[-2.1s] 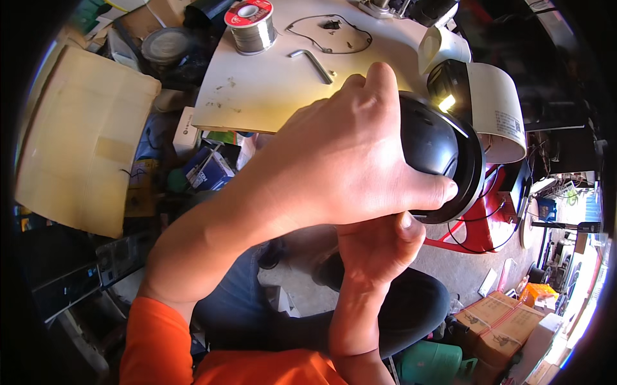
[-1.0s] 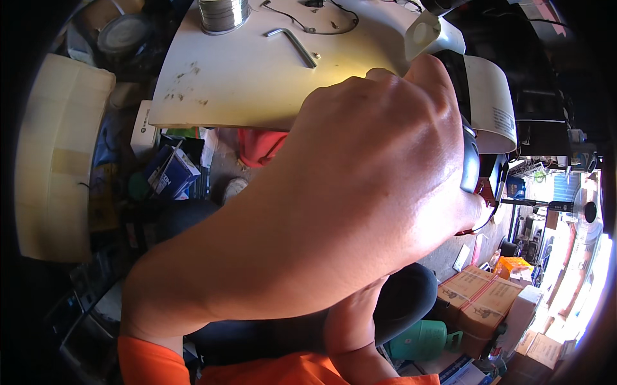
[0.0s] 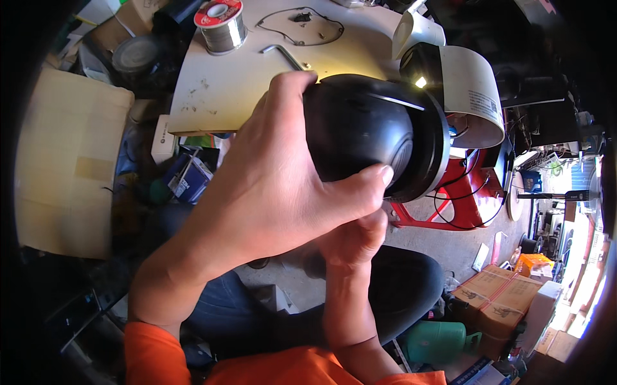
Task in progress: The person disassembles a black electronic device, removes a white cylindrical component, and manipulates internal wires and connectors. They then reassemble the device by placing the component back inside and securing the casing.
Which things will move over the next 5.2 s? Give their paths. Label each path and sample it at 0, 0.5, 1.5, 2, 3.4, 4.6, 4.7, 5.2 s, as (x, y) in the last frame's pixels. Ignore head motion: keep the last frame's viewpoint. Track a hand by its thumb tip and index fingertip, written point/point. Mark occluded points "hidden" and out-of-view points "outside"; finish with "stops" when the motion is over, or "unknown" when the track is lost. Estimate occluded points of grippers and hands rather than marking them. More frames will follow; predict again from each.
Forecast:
black dome camera assembly: (371, 133) (365, 126) (364, 127) (346, 121) (343, 76) (351, 86) (356, 106) (356, 106)
left hand: (362, 173)/(320, 88) (383, 154)/(330, 83) (365, 157)/(343, 75) (343, 144)/(330, 63) (294, 57)/(304, 31) (283, 55)/(273, 7) (247, 28)/outside (459, 124)/(478, 97)
right hand: (364, 208)/(343, 148) (357, 184)/(347, 141) (371, 179)/(341, 146) (348, 173)/(356, 140) (359, 119)/(343, 135) (499, 133)/(492, 126) (481, 120)/(476, 112) (467, 119)/(466, 109)

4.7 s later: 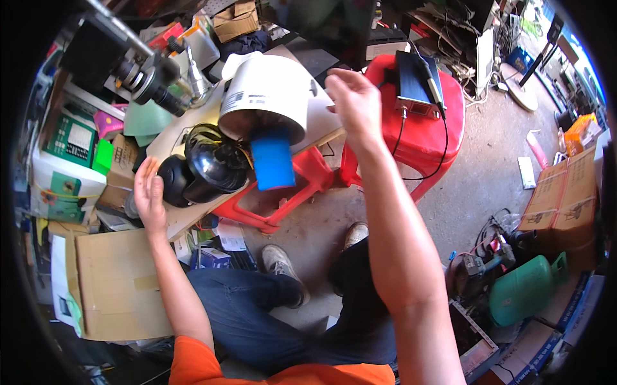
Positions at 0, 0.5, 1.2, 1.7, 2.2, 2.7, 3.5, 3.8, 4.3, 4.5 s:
black dome camera assembly: (202, 168) (202, 168) (202, 168) (202, 168) (202, 168) (202, 168) (190, 180) (196, 184) (188, 173) (188, 173)
white cylindrical housing: (266, 96) (273, 94) (274, 96) (272, 97) (273, 96) (263, 97) (269, 71) stops
left hand: (155, 178)/(148, 159) (249, 134)/(250, 99) (246, 119)/(254, 96) (247, 119)/(256, 95) (248, 119)/(257, 94) (144, 126)/(144, 102) (217, 196)/(168, 167) (215, 194)/(167, 164) stops
right hand: (331, 79)/(330, 74) (312, 95)/(307, 88) (315, 92)/(306, 83) (309, 83)/(307, 81) (301, 75)/(301, 78) (270, 95)/(316, 78) (159, 188)/(166, 147) (177, 189)/(186, 145) (160, 173)/(183, 144) (157, 165)/(180, 143)

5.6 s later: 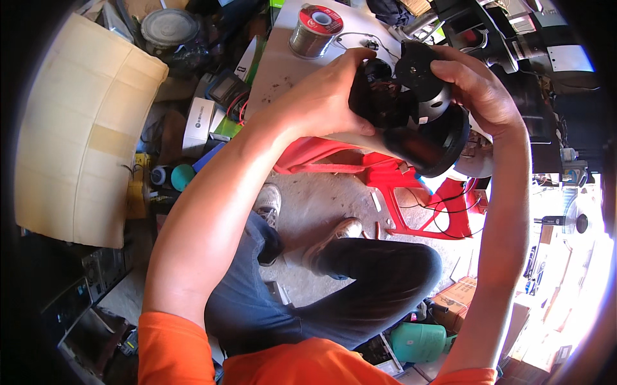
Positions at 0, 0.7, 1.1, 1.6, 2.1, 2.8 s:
black dome camera assembly: (410, 106) (409, 106) (396, 110) (384, 107) (372, 108) (361, 99)
white cylindrical housing: (476, 157) (476, 157) (476, 157) (476, 157) (476, 136) (477, 136)
left hand: (370, 129)/(371, 56) (335, 113)/(347, 72) (356, 126)/(358, 60) (353, 128)/(353, 57) (333, 120)/(339, 59) (314, 116)/(327, 55)
right hand: (441, 65)/(424, 54) (417, 81)/(420, 64) (382, 93)/(405, 58) (530, 98)/(516, 79) (502, 172)/(489, 167) (455, 192)/(450, 194)

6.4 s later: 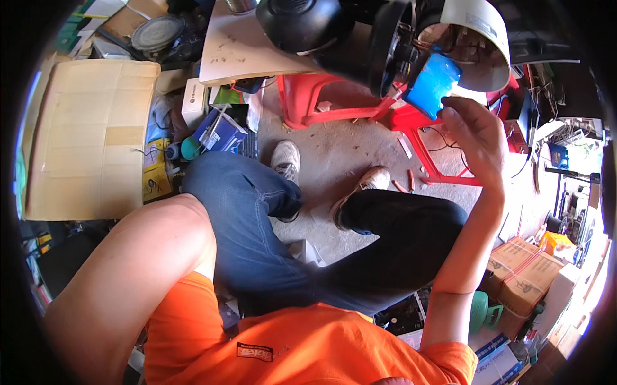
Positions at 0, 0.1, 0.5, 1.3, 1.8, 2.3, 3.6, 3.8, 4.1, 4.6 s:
thin black rubber gasket loop: outside outside outside outside outside outside outside (374, 7) (354, 82) (350, 86)
right hand: (444, 110)/(442, 104) (442, 111)/(441, 102) (434, 117)/(436, 106) (421, 118)/(421, 97) (417, 120)/(420, 101) (422, 131)/(426, 111) (429, 67)/(434, 15) (381, 71)/(356, 49) (400, 60)/(371, 48) (407, 55)/(387, 41)

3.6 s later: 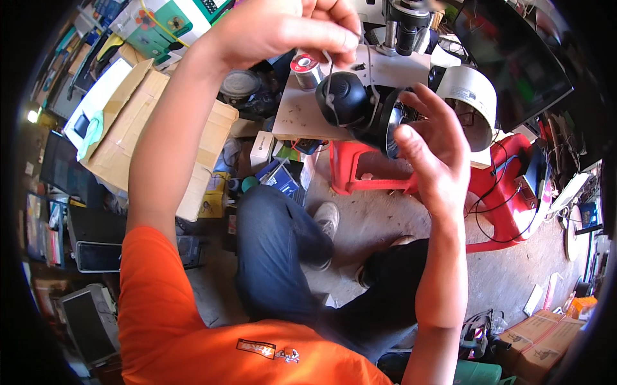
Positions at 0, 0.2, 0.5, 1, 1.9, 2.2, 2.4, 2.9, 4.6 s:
black dome camera assembly: (359, 108) (359, 108) (359, 108) (359, 108) (359, 108) (359, 108) (359, 108) (359, 108) (386, 100)
thin black rubber gasket loop: (349, 82) (349, 104) (348, 135) (352, 139) (359, 128) (355, 132) (352, 130) (434, 156) (409, 96)
left hand: (352, 51)/(355, 45) (344, 66)/(348, 65) (322, 86)/(336, 80) (314, 109)/(328, 102) (330, 121)/(336, 109) (337, 111)/(343, 102) (337, 108)/(343, 99) (347, 130)/(325, 67) (345, 97)/(343, 62)
right hand: (400, 129)/(415, 96) (373, 133)/(366, 122) (388, 127)/(374, 122) (397, 125)/(388, 117) (401, 135)/(400, 121) (404, 133)/(400, 123) (403, 129)/(399, 119) (469, 132)/(452, 111) (350, 82)/(374, 69)

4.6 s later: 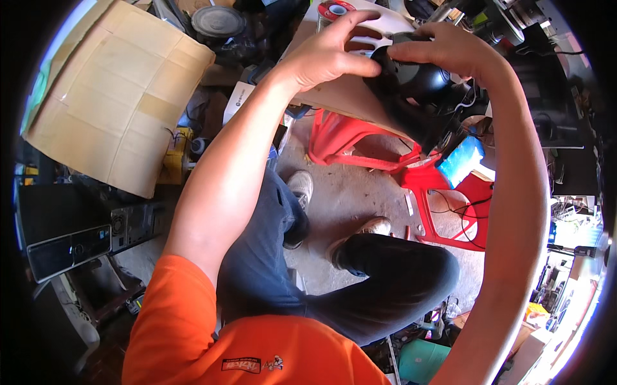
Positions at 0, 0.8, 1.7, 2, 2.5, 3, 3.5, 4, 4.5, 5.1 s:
black dome camera assembly: (419, 87) (444, 94) (468, 92) (469, 95) (467, 116) (458, 125) (451, 136) (456, 89) (444, 87) (444, 93)
thin black rubber gasket loop: (465, 101) hidden hidden hidden hidden hidden hidden hidden hidden (481, 201)
left hand: (380, 70)/(382, 26) (405, 93)/(412, 42) (448, 84)/(440, 32) (457, 60)/(438, 21) (488, 79)/(462, 34) (489, 84)/(447, 71) (454, 95)/(419, 71) (451, 61)/(443, 51) (429, 71)/(431, 63) (435, 79)/(434, 62)
right hand: (394, 54)/(414, 46) (472, 69)/(448, 42) (512, 82)/(473, 46) (517, 94)/(485, 54) (485, 146)/(510, 99) (420, 181)/(488, 139) (415, 196)/(487, 151) (420, 126)/(484, 112) (424, 137)/(483, 112) (505, 181)/(509, 161)

